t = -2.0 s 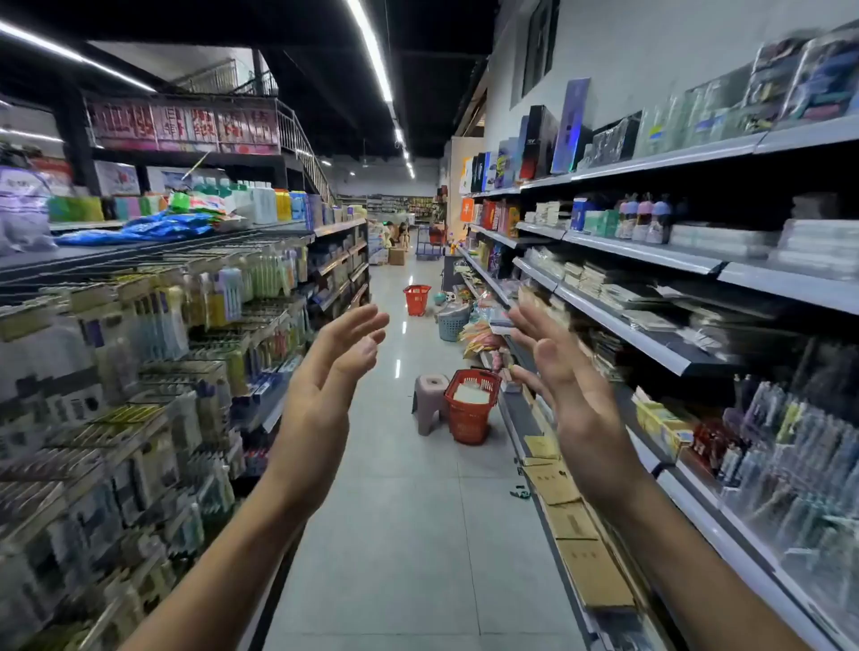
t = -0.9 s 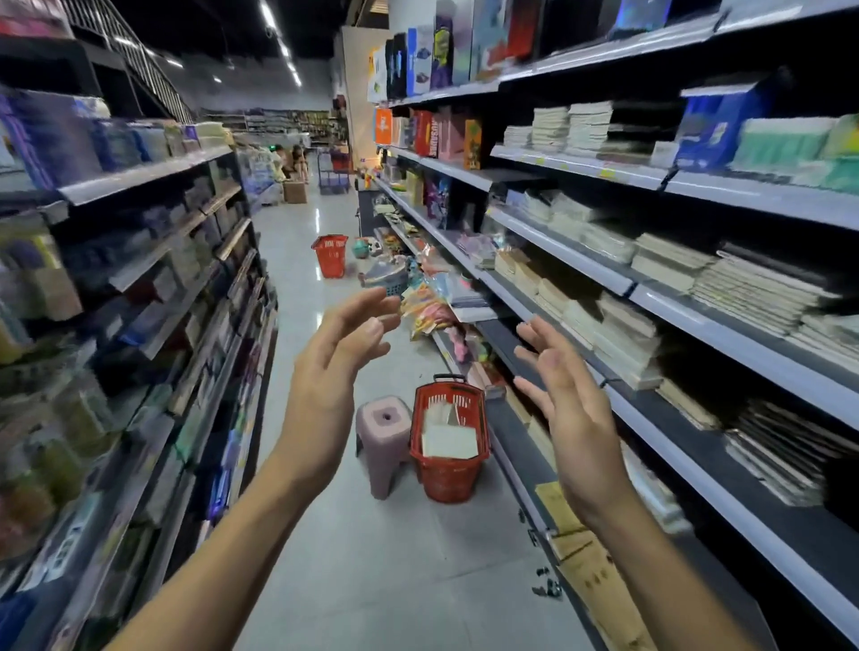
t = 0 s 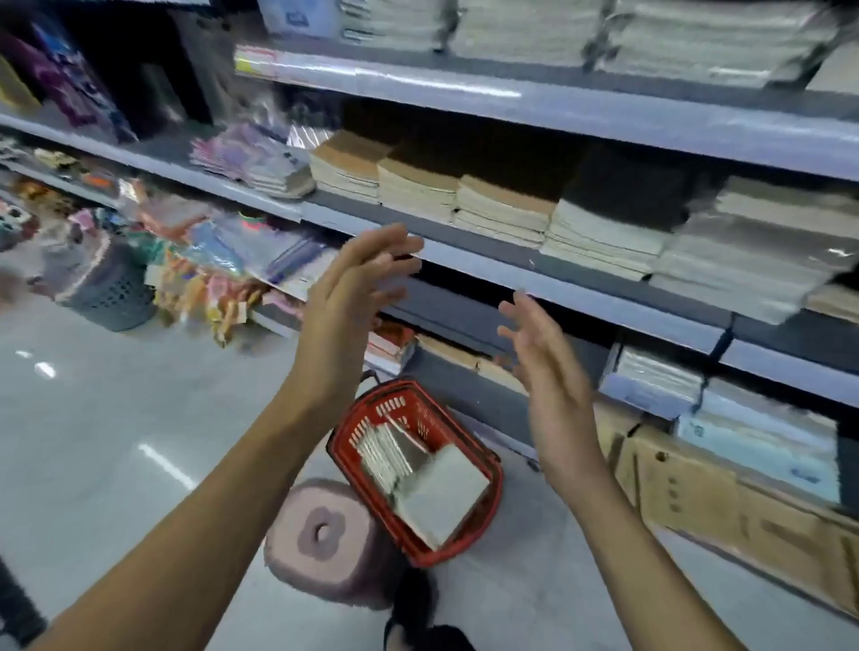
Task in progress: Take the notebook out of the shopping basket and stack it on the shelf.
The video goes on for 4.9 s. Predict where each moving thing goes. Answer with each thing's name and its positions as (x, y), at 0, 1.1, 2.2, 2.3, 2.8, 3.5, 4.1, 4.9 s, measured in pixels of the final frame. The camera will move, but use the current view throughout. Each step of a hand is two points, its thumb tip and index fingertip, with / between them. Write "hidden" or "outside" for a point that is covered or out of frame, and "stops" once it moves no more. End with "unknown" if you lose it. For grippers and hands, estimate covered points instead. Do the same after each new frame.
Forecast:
white spiral notebook: (442, 494) (442, 494) (437, 484) (434, 484) (422, 441) (453, 380) (459, 358) (516, 330)
left hand: (389, 261)/(412, 234) (388, 383)/(406, 379) (412, 479)/(424, 471) (408, 475)/(424, 465) (391, 426)/(407, 414) (418, 380)/(429, 360) (424, 372)/(437, 342) (495, 335)/(499, 319)
right hand: (519, 327)/(514, 289) (446, 426)/(459, 419) (435, 493)/(438, 497) (429, 492)/(434, 495) (423, 464)/(432, 454) (461, 402)/(475, 384) (474, 383)/(484, 364) (514, 353)/(546, 345)

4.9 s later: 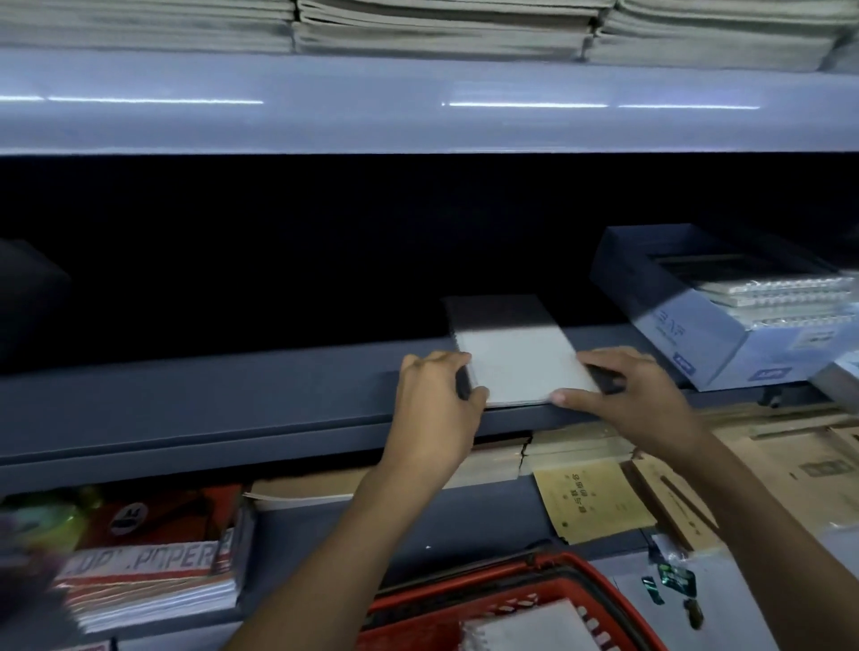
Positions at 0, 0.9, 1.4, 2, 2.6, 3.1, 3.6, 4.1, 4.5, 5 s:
white spiral notebook: (534, 631) (534, 631) outside outside (562, 457) (509, 322) (512, 330) (504, 317) stops
white spiral notebook: hidden hidden hidden (555, 602) (555, 602) (555, 602) (555, 602) (555, 602) outside outside
left hand: (482, 381)/(465, 347) (482, 537)/(480, 524) outside outside (484, 493)/(488, 452) (492, 334)/(479, 317) (498, 377)/(463, 325) (512, 423)/(484, 374) outside outside
right hand: (547, 397)/(570, 358) (579, 552)/(580, 547) outside outside (673, 509)/(653, 477) (564, 312)/(563, 316) (568, 375)/(573, 339) (571, 452)/(568, 427) outside outside

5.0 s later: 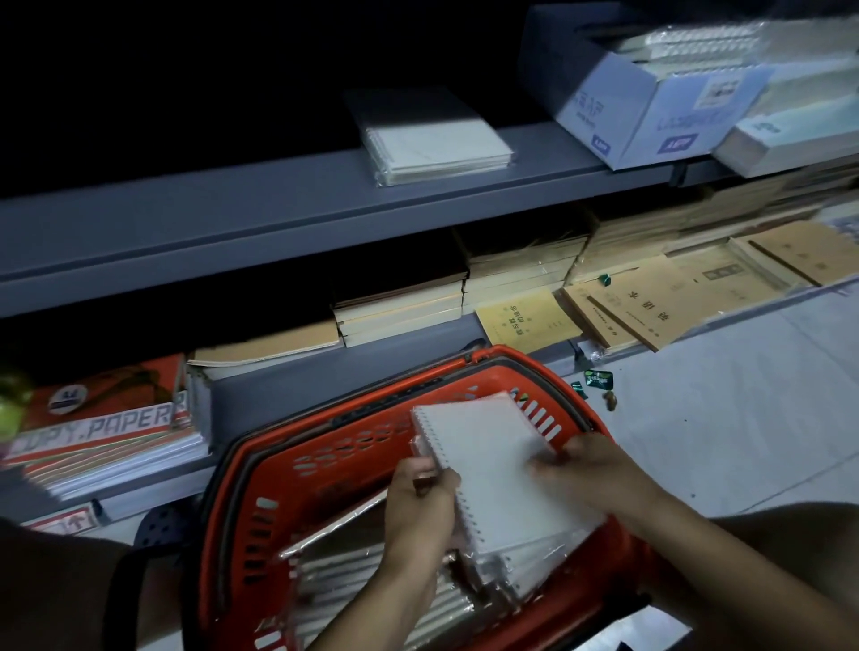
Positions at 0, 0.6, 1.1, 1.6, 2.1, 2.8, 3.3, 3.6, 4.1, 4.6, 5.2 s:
white spiral notebook: (499, 470) (506, 265) (452, 154) (427, 127) (429, 128) (424, 114) (424, 114) (424, 114) (424, 114) (424, 114) hidden
white spiral notebook: hidden (477, 399) (477, 399) (477, 399) (477, 399) (477, 399) (504, 480) (503, 450) (492, 291) (457, 160) (436, 117)
left hand: (453, 477)/(448, 470) (414, 314)/(411, 251) (394, 167)/(370, 136) (405, 152)/(368, 106) (418, 165)/(377, 119) (482, 478)/(467, 455) (481, 487)/(479, 482) (460, 468)/(454, 452) (420, 365)/(401, 272) (400, 161)/(377, 117) (400, 99)/(375, 73)
right hand: (528, 463)/(546, 474) (608, 283)/(583, 254) (537, 154)/(522, 136) (490, 130)/(493, 125) (489, 159)/(499, 127) (532, 457)/(542, 464) (535, 473)/(543, 464) (555, 443)/(541, 435) (597, 282)/(593, 268) (531, 163)/(525, 145) (505, 134)/(506, 109)

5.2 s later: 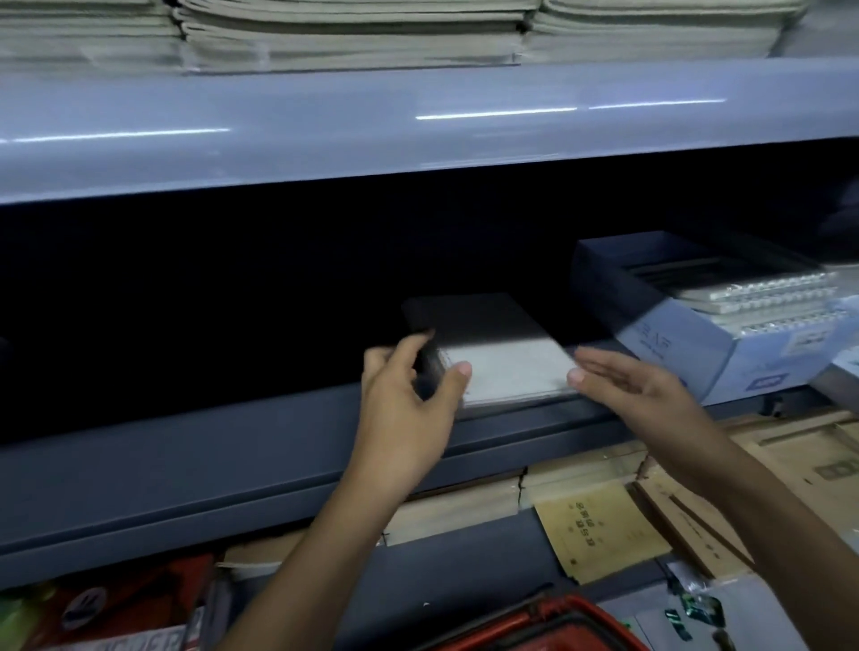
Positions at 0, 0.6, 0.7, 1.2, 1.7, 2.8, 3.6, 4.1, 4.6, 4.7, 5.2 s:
white spiral notebook: (494, 349) (487, 339) (480, 335) (480, 335) (480, 335) (480, 335) hidden hidden hidden hidden hidden
white spiral notebook: outside outside outside outside outside (579, 506) (489, 339) (481, 322) stops
left hand: (462, 358)/(438, 327) (474, 383)/(434, 336) (470, 390)/(426, 337) outside outside (493, 604)/(475, 522) (468, 388)/(435, 345) (460, 401)/(430, 361) outside outside outside
right hand: (569, 382)/(567, 348) (555, 377)/(569, 338) (574, 380)/(594, 338) outside outside (701, 609)/(673, 578) (564, 381)/(570, 351) (608, 369)/(603, 353) outside outside outside

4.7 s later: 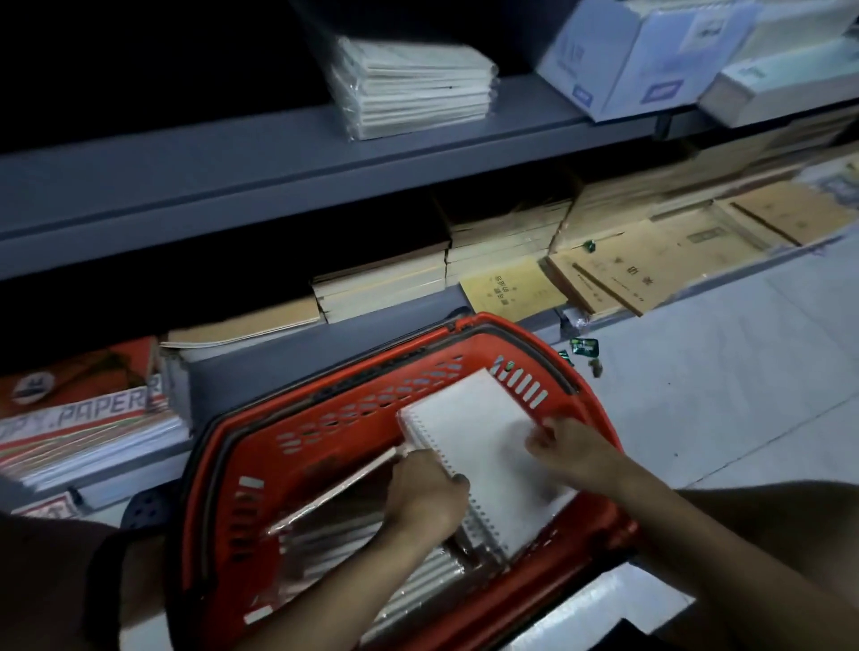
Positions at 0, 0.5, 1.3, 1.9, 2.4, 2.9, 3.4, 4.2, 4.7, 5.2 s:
white spiral notebook: (489, 454) (496, 435) (470, 155) outside (390, 27) (393, 18) (393, 18) (393, 18) (393, 18) hidden
white spiral notebook: hidden hidden (459, 397) (459, 397) (459, 397) (459, 397) (487, 454) (491, 391) (479, 198) (415, 13)
left hand: (460, 473)/(451, 487) (448, 460)/(452, 459) (394, 226)/(349, 140) outside (382, 20)/outside (367, 112)/(317, 73) (455, 469)/(444, 461) (422, 398)/(420, 380) (397, 274)/(358, 213) (370, 1)/outside
right hand: (527, 436)/(545, 458) (534, 415)/(519, 404) (569, 208)/(562, 164) outside (474, 45)/(484, 36) (503, 126)/(518, 96) (519, 437)/(542, 457) (537, 369)/(523, 382) (567, 224)/(547, 222) (513, 40)/(507, 46)

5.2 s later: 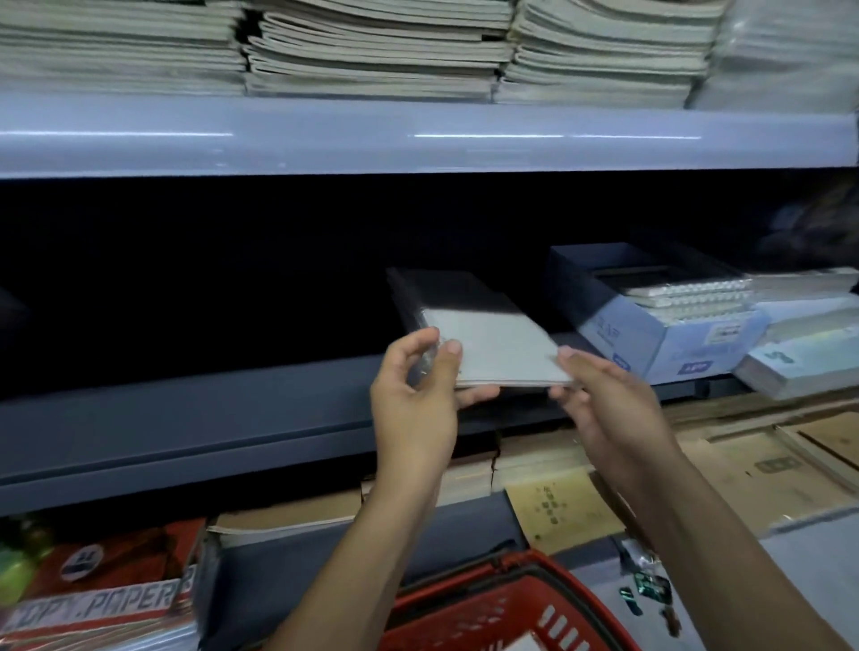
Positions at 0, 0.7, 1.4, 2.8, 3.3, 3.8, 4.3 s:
white spiral notebook: (486, 336) (462, 299) (463, 300) (463, 300) (463, 300) hidden hidden
white spiral notebook: outside outside outside outside (541, 590) (478, 309) (461, 292)
left hand: (456, 341)/(447, 326) (453, 326)/(441, 307) (440, 498)/(424, 470) (468, 650)/(467, 603) (456, 577)/(454, 495) (430, 323)/(423, 307) (466, 316)/(437, 296)
right hand: (560, 350)/(555, 347) (530, 328)/(538, 321) (530, 583)/(530, 566) outside (654, 540)/(651, 508) (564, 327)/(549, 322) (547, 331)/(549, 321)

